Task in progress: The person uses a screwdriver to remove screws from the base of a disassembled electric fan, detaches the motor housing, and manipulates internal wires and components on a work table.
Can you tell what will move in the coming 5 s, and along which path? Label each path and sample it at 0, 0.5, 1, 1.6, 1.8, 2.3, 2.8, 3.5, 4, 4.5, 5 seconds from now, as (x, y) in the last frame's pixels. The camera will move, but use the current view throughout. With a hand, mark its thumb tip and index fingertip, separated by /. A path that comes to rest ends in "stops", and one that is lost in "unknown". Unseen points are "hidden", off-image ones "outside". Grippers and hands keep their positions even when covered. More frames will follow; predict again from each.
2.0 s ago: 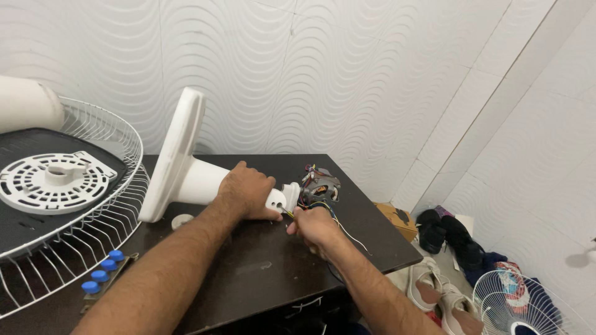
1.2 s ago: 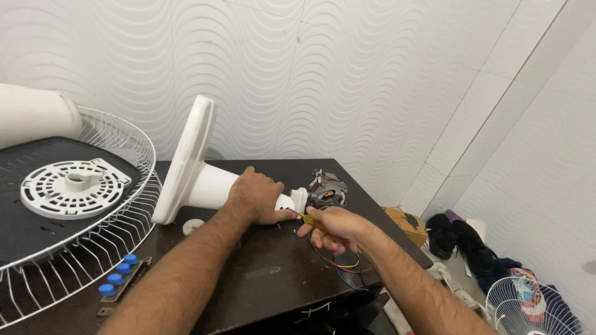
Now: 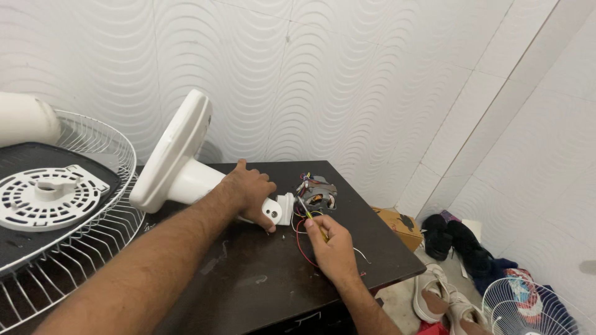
yellow-handled screwdriver: (312, 220) (318, 214) (310, 224) (304, 223) (304, 221) (299, 223) (298, 223) (293, 224) (293, 224) (296, 227) (297, 222)
left hand: (271, 234)/(264, 194) (270, 204)/(266, 200) (276, 219)/(269, 199) (274, 203)/(271, 203) (277, 201)/(271, 203) (277, 200)/(272, 198) (269, 199)/(271, 204) (276, 198)/(272, 202) (274, 197)/(265, 201) (269, 201)/(267, 202) (278, 200)/(273, 196)
right hand: (310, 222)/(307, 228) (317, 220)/(319, 216) (307, 225)/(311, 221) (303, 227)/(307, 226) (302, 226)/(305, 226) (299, 229)/(303, 228) (299, 229)/(303, 227) (296, 231)/(298, 227) (296, 232)/(300, 228) (297, 233)/(301, 232) (298, 228)/(303, 224)

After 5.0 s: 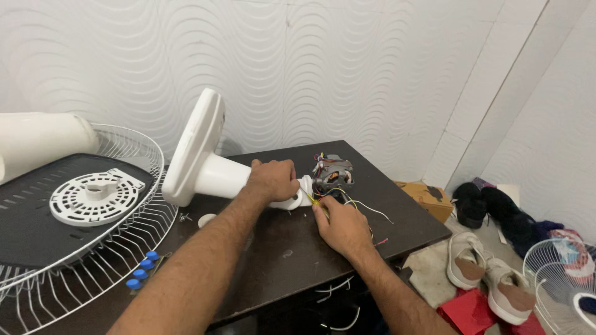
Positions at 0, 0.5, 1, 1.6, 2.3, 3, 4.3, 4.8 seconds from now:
white fan base with neck: (208, 170) (208, 166) (213, 170) (209, 174) (209, 180) (207, 182) (227, 164) (261, 144)
grey fan motor with coloured wires: (332, 174) (332, 174) (332, 174) (332, 174) (332, 174) (332, 174) (342, 183) (354, 194)
yellow-handled screwdriver: (314, 202) (314, 201) (321, 203) (306, 195) (359, 195) (347, 204) (357, 185) (368, 197)
left hand: (294, 184)/(290, 181) (290, 184)/(285, 182) (290, 213)/(291, 183) (277, 216)/(281, 182) (286, 212)/(282, 182) (311, 200)/(307, 189) (270, 198)/(278, 178) (292, 176)/(300, 167)
right hand: (315, 207)/(321, 204) (314, 204)/(319, 203) (318, 209)/(325, 203) (308, 202)/(316, 194) (360, 198)/(364, 194) (339, 207)/(347, 208) (341, 191)/(355, 168) (347, 204)/(378, 181)

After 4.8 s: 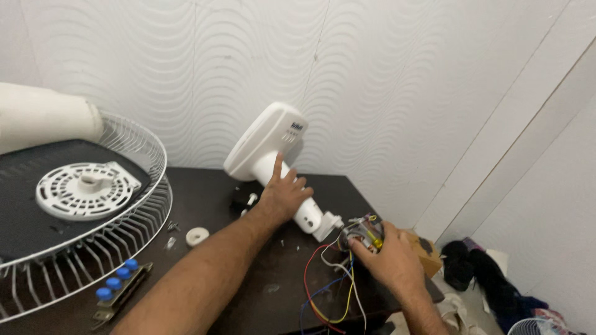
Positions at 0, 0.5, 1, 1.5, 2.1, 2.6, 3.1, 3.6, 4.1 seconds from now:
white fan base with neck: (272, 162) (297, 157) (303, 156) (298, 151) (309, 155) (316, 159) stops
grey fan motor with coloured wires: (363, 235) (365, 246) (354, 260) (330, 258) (288, 256) (260, 250) (256, 259) stops
yellow-handled screwdriver: (373, 238) (377, 241) (374, 244) (362, 258) (353, 247) (316, 256) (305, 270) (302, 264) (301, 265)
left hand: (298, 200)/(306, 193) (296, 215)/(316, 190) (352, 276)/(346, 234) (349, 289)/(330, 233) (295, 282)/(306, 230) (259, 272)/(282, 223) (295, 217)/(285, 224) (292, 216)/(282, 230) (292, 213)/(282, 231)
right hand: (352, 242)/(385, 223) (349, 245)/(393, 239) (355, 249)/(384, 258) (343, 268)/(357, 252) (343, 252)/(340, 255) (316, 268)/(310, 272) (309, 276)/(308, 280) (309, 269)/(307, 290) (312, 258)/(311, 292)

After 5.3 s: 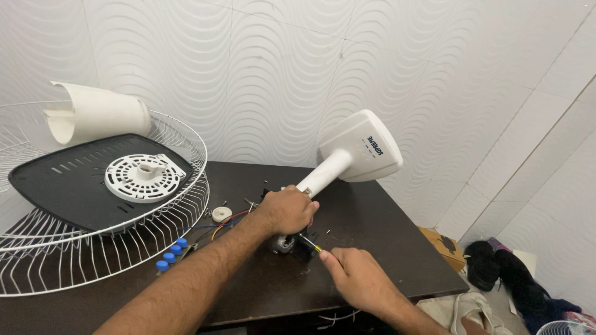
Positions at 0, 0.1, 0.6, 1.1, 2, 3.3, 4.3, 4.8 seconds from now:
right hand: (321, 254)/(337, 277) (323, 249)/(336, 279) (322, 255)/(342, 266) (318, 249)/(331, 264) (319, 249)/(339, 261) (317, 252)/(339, 258) stops

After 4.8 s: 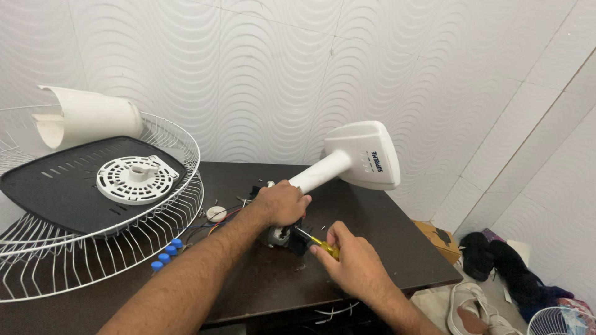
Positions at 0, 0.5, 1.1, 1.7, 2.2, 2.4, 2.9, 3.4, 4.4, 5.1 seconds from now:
grey fan motor with coloured wires: (282, 234) (283, 232) (284, 231) (287, 232) (288, 232) (288, 234) (287, 233) (288, 233) (291, 222) (279, 214)
yellow-handled screwdriver: (321, 244) (313, 237) (324, 240) (323, 243) (324, 238) (331, 234) (316, 225) (337, 212) (344, 212) (347, 201)
left hand: (309, 198)/(297, 215) (310, 198)/(298, 216) (309, 197)/(298, 214) (309, 197)/(298, 210) (308, 197)/(300, 203) (309, 198)/(299, 203) (311, 197)/(299, 201) (310, 198)/(299, 203) (317, 249)/(299, 200) (288, 216)/(291, 191)
right hand: (315, 247)/(331, 250) (314, 240)/(329, 243) (304, 250)/(315, 226) (307, 247)/(314, 226) (309, 242)/(318, 222) (311, 238)/(317, 224) (304, 227)/(309, 224) (323, 214)/(321, 222) (334, 212)/(328, 221) (338, 208)/(328, 214)

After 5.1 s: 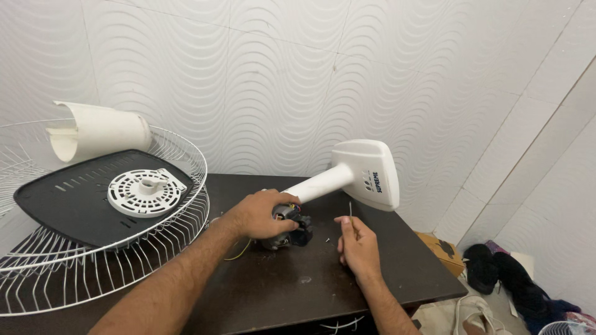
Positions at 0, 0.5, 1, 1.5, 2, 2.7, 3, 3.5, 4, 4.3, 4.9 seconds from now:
white fan base with neck: (348, 177) (352, 179) (359, 181) (364, 185) (371, 190) (382, 199) (379, 192) (379, 199) stops
grey fan motor with coloured wires: (284, 227) (274, 215) (271, 211) (270, 209) (267, 203) (273, 204) (270, 204) (274, 209) stops
yellow-handled screwdriver: (351, 214) (327, 229) (326, 232) (329, 214) (321, 198) (320, 194) (323, 192) (323, 201) (323, 206) stops
left hand: (292, 229)/(295, 204) (281, 213)/(291, 195) (280, 202)/(290, 190) (278, 199)/(290, 188) (270, 188)/(274, 184) (274, 187)/(279, 184) (271, 190)/(278, 184) (278, 195)/(282, 189) stops
right hand: (342, 222)/(332, 227) (331, 236)/(325, 234) (323, 237)/(324, 231) (325, 212)/(325, 211) (322, 196)/(319, 196) (324, 191)/(322, 186) (330, 188)/(327, 182) (329, 194)/(325, 188) (331, 196)/(324, 194) (327, 200)/(321, 196) (325, 203)/(320, 198)

